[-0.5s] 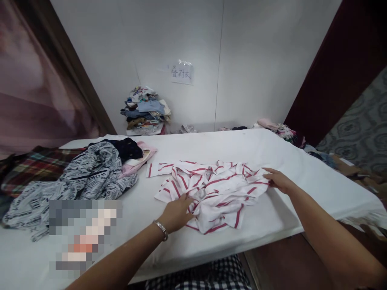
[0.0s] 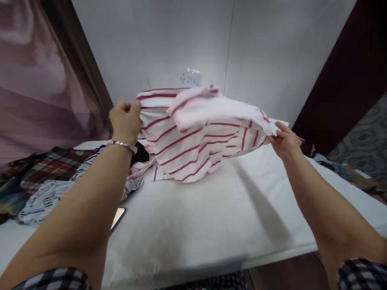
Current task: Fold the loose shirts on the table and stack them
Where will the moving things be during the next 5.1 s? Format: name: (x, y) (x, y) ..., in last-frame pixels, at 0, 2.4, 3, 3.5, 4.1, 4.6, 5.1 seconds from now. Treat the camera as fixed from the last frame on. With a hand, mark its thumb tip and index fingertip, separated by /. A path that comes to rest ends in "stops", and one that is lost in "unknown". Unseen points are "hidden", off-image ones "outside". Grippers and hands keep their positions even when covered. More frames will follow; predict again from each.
white shirt with red stripes: (200, 135) (199, 160) (195, 180) (195, 190) (189, 178) (186, 177) (199, 188)
left hand: (138, 104)/(139, 111) (162, 172)/(163, 172) (164, 214)/(171, 212) (162, 235)/(165, 236) (155, 200)/(152, 205) (150, 209)/(146, 198) (154, 212)/(157, 204)
right hand: (276, 132)/(278, 123) (260, 150)/(256, 144) (270, 198)/(268, 188) (292, 203)/(283, 191) (239, 137)/(238, 135) (243, 176)/(245, 170) (278, 188)/(274, 182)

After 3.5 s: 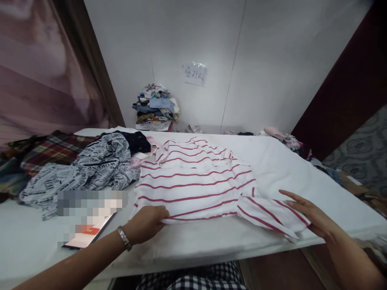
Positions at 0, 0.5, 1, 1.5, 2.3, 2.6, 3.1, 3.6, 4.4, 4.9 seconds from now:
white shirt with red stripes: (197, 184) (191, 171) (187, 170) (200, 182) (199, 185) (197, 179) (196, 179) (201, 182) (205, 187) (206, 184)
left hand: (162, 224)/(165, 225) (156, 191)/(153, 195) (151, 198)/(147, 188) (154, 202)/(157, 195) (154, 193)/(157, 190) (151, 182)/(153, 180) (154, 197)/(151, 191) (149, 193)/(146, 192) (141, 208)/(144, 202) (175, 186)/(176, 182)
right hand: (289, 202)/(281, 191) (243, 135)/(241, 133) (243, 174)/(245, 169) (276, 188)/(272, 182) (230, 167)/(232, 171) (238, 154)/(239, 150) (271, 192)/(270, 189) (275, 195)/(273, 191) (274, 194)/(273, 189) (238, 198)/(234, 191)

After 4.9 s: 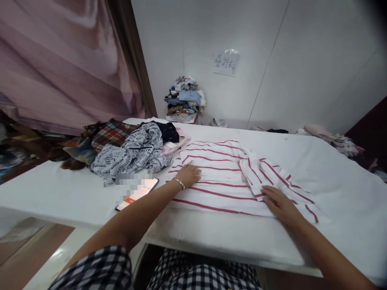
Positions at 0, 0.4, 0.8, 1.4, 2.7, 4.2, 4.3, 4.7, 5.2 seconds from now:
white shirt with red stripes: (230, 179) (227, 180) (218, 172) (224, 177) (224, 181) (220, 175) (220, 175) (222, 175) (219, 175)
left hand: (199, 176)/(200, 173) (182, 170)/(179, 170) (240, 187)/(238, 183) (253, 162)/(251, 164) (194, 166)/(199, 157) (194, 203)/(196, 192) (194, 205)/(196, 194) (192, 196)/(195, 197) (196, 201)/(196, 197)
right hand: (265, 200)/(261, 192) (272, 195)/(267, 187) (280, 181)/(276, 175) (308, 198)/(303, 196) (293, 183)/(290, 185) (322, 203)/(322, 204) (320, 203)/(323, 204) (318, 209)/(318, 210) unknown

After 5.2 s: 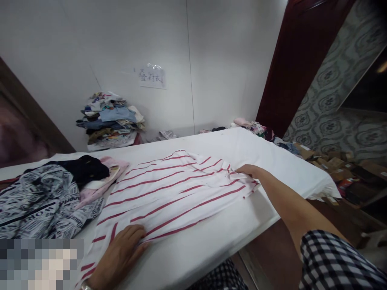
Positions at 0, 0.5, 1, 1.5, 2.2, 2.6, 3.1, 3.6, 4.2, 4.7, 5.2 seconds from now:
white shirt with red stripes: (171, 195) (170, 193) (170, 194) (171, 193) (170, 193) (176, 194) (179, 193) (176, 197) (183, 194) (182, 194) (179, 202)
left hand: (148, 243)/(148, 237) (146, 233)/(146, 236) (147, 232)/(145, 235) (147, 233)/(146, 236) (141, 220)/(139, 216) (136, 217)/(136, 219) (135, 220)/(133, 214) (146, 238)/(146, 220) (152, 168)/(151, 165) (174, 159)/(172, 158) unknown

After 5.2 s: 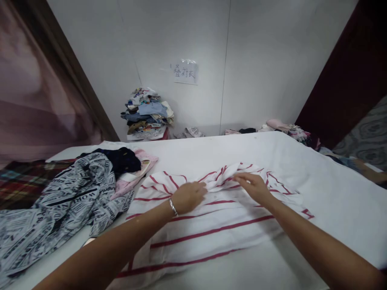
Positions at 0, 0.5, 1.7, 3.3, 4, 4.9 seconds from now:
white shirt with red stripes: (209, 217) (204, 222) (206, 204) (204, 207) (199, 203) (207, 198)
right hand: (236, 180)/(231, 180) (214, 178)/(210, 177) (263, 215)/(257, 210) (271, 215)/(265, 213) (259, 201)/(254, 192) (257, 218)/(250, 202)

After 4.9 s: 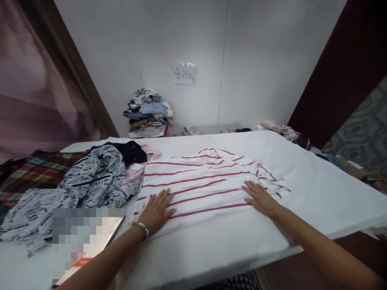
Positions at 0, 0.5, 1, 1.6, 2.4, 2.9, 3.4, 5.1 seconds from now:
white shirt with red stripes: (206, 184) (209, 188) (209, 191) (210, 195) (208, 191) (205, 182) (213, 191) (200, 194)
left hand: (173, 209)/(174, 194) (176, 159)/(173, 154) (188, 176)/(188, 178) (174, 183)/(173, 173) (180, 183)/(181, 181) (161, 150)/(161, 152) (159, 191)/(161, 192) (210, 202)/(215, 194)
right hand: (248, 199)/(242, 187) (235, 199)/(229, 185) (237, 189)/(232, 178) (200, 176)/(199, 176) (220, 112)/(221, 115) (242, 104)/(243, 109) unknown

